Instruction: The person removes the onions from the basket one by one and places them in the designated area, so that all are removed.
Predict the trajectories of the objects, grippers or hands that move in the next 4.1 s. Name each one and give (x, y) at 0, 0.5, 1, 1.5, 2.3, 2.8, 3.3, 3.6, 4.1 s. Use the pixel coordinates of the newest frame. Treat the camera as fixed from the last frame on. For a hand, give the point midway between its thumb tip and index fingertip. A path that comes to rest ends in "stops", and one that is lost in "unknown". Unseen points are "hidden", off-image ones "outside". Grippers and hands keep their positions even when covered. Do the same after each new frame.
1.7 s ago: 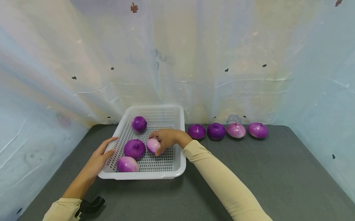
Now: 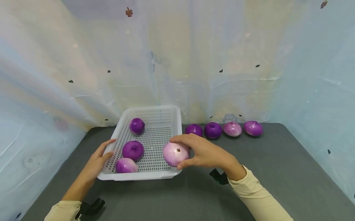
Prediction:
purple onion with pale pink underside: (176, 154) (178, 156) (195, 144) (197, 149) (201, 150) (199, 150) (196, 152) stops
right hand: (171, 156) (176, 157) (192, 145) (194, 149) (196, 149) (195, 149) (195, 151) (195, 151) (182, 145)

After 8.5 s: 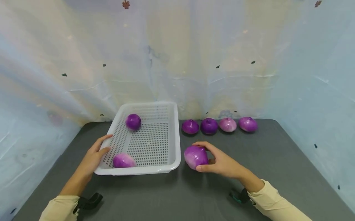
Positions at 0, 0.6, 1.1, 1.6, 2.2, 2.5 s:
large magenta-purple onion: (196, 157) (193, 159) (211, 140) stops
right hand: (193, 157) (189, 158) (205, 139) (208, 142) (190, 132) (150, 140)

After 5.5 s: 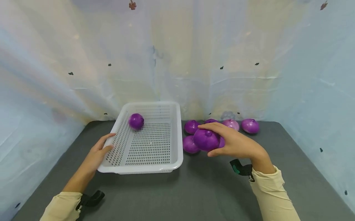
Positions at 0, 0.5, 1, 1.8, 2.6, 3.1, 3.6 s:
purple onion with whitish base: (206, 139) (216, 133) (234, 129) (240, 139) (240, 143) stops
right hand: (201, 142) (211, 136) (229, 130) (235, 140) (234, 142) (235, 132) (169, 122)

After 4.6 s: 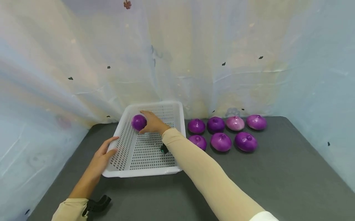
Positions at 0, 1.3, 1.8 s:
round dark purple onion: (139, 123) (141, 138) (135, 126)
right hand: (136, 122) (135, 140) (129, 126)

